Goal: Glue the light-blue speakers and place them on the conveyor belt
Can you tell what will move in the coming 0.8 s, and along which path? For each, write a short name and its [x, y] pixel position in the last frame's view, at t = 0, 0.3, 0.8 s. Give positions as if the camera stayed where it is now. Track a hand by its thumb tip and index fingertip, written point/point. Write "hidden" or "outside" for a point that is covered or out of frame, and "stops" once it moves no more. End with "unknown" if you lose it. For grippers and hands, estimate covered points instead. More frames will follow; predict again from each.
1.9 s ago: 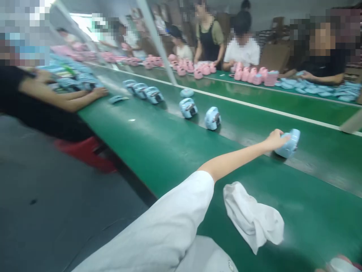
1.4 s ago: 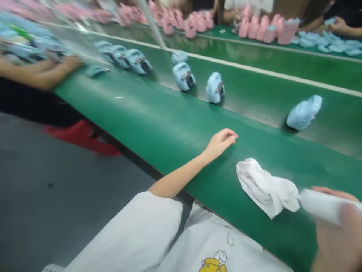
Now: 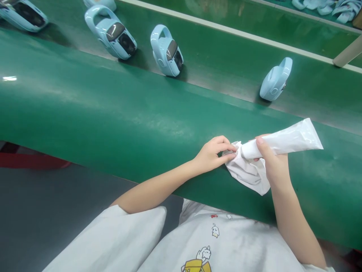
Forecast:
white glue tube: [282, 141] [286, 147] [328, 155]
left hand: [235, 155]/[237, 153] [237, 159]/[235, 159] [238, 159]/[233, 164]
right hand: [257, 138]/[256, 140] [260, 143]/[258, 144] [324, 145]/[312, 148]

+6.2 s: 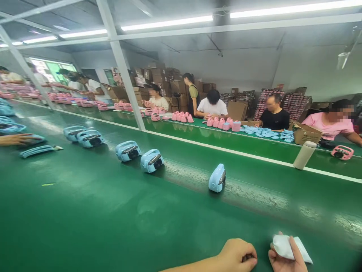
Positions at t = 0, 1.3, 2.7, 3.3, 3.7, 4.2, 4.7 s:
right hand: [287, 238]/[283, 237] [286, 240]/[283, 239] [286, 239]/[282, 237] [286, 239]/[283, 238] [286, 239]/[283, 238] [281, 247]/[281, 237] [286, 240]/[281, 236]

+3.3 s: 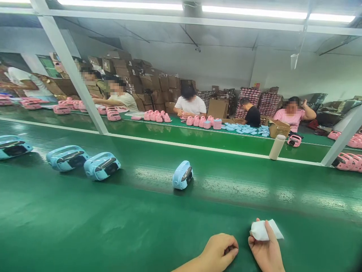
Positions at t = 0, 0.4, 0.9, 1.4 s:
right hand: [264, 222]/[261, 222] [264, 222]/[261, 222] [260, 230]/[260, 221] [264, 222]/[260, 220]

